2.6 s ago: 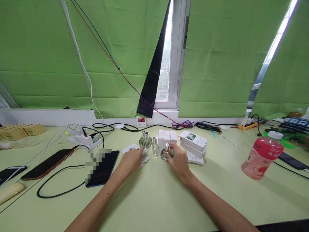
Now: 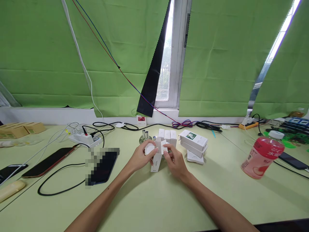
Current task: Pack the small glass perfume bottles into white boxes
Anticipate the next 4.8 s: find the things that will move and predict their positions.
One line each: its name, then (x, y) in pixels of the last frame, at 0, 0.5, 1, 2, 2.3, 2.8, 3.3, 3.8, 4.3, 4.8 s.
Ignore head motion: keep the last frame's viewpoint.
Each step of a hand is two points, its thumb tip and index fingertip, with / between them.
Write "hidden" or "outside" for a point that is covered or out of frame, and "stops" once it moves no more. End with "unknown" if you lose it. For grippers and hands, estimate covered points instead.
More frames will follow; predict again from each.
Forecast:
left hand: (158, 148)/(156, 147) (161, 155)/(156, 148) (162, 157)/(158, 143) (159, 150)/(151, 146) (160, 152)/(153, 147) (164, 155)/(157, 145) stops
right hand: (165, 151)/(163, 149) (165, 151)/(162, 149) (167, 149)/(163, 148) (168, 147)/(169, 142) (167, 149)/(168, 142) (168, 153)/(167, 145) (168, 154)/(168, 144) (169, 156)/(166, 141) (169, 156)/(165, 143) (170, 154)/(168, 141)

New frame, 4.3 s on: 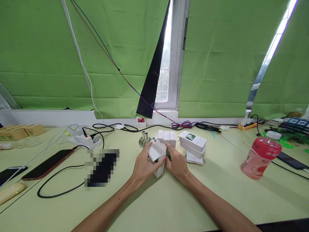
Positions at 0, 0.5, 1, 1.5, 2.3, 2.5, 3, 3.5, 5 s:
white perfume box with green picture: (158, 160) (157, 163) (157, 164) (159, 166) stops
round glass perfume bottle: (168, 154) (170, 153) (171, 149) (174, 144) (168, 152) (168, 153) (165, 155) (165, 155) (167, 158)
left hand: (162, 157)/(154, 144) (162, 158)/(154, 146) (164, 161)/(156, 149) (166, 166)/(160, 152) (166, 166)/(161, 152) (167, 166)/(161, 152) (166, 165)/(161, 151) (166, 166)/(162, 151) (168, 169)/(164, 154)
right hand: (169, 157)/(165, 145) (170, 155)/(168, 143) (172, 147)/(176, 137) (178, 142)/(184, 135) (171, 146)/(175, 140) (170, 146)/(175, 141) (168, 149)/(172, 144) (168, 148)/(174, 148) (170, 150)/(172, 153)

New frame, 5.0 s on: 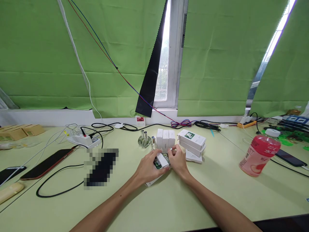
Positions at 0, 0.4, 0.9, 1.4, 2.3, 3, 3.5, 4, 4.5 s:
right hand: (169, 149)/(171, 152) (169, 151)/(170, 152) (169, 152)/(170, 154) (168, 153)/(169, 154) (167, 152)/(169, 157) (166, 152)/(167, 158) (165, 154)/(166, 158) (164, 154)/(166, 159) (162, 152)/(166, 158)

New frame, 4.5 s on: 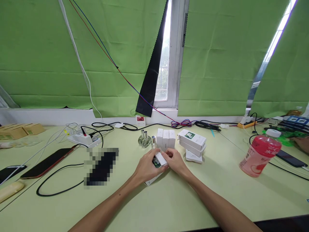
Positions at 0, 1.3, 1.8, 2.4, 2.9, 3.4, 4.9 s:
left hand: (165, 165)/(161, 153) (165, 165)/(162, 152) (165, 165)/(162, 153) (164, 164)/(162, 152) (165, 164)/(161, 152) (165, 163)/(161, 150) (166, 166)/(155, 149)
right hand: (162, 152)/(166, 158) (162, 151)/(167, 159) (162, 151)/(167, 160) (162, 152)/(168, 161) (162, 151)/(169, 161) (163, 149)/(168, 161) (161, 156)/(161, 148)

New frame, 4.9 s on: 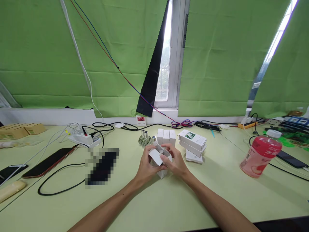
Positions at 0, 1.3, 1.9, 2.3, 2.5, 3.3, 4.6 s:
left hand: (167, 166)/(156, 149) (164, 160)/(157, 148) (164, 158)/(156, 145) (163, 157)/(157, 143) (163, 157)/(159, 144) (162, 157)/(162, 153) (160, 158)/(163, 153)
right hand: (162, 156)/(161, 148) (175, 142)/(173, 145) (174, 141)/(173, 148) (174, 141)/(175, 150) (174, 141)/(176, 150) (173, 147)/(170, 148) (169, 148)/(168, 148)

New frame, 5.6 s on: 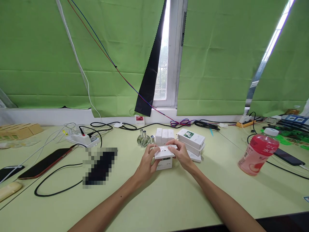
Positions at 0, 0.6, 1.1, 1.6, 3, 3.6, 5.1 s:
left hand: (158, 156)/(161, 152) (158, 155)/(161, 151) (158, 155)/(162, 151) (158, 156)/(162, 151) (160, 156)/(159, 152) (160, 154)/(160, 150) (160, 153)/(154, 151)

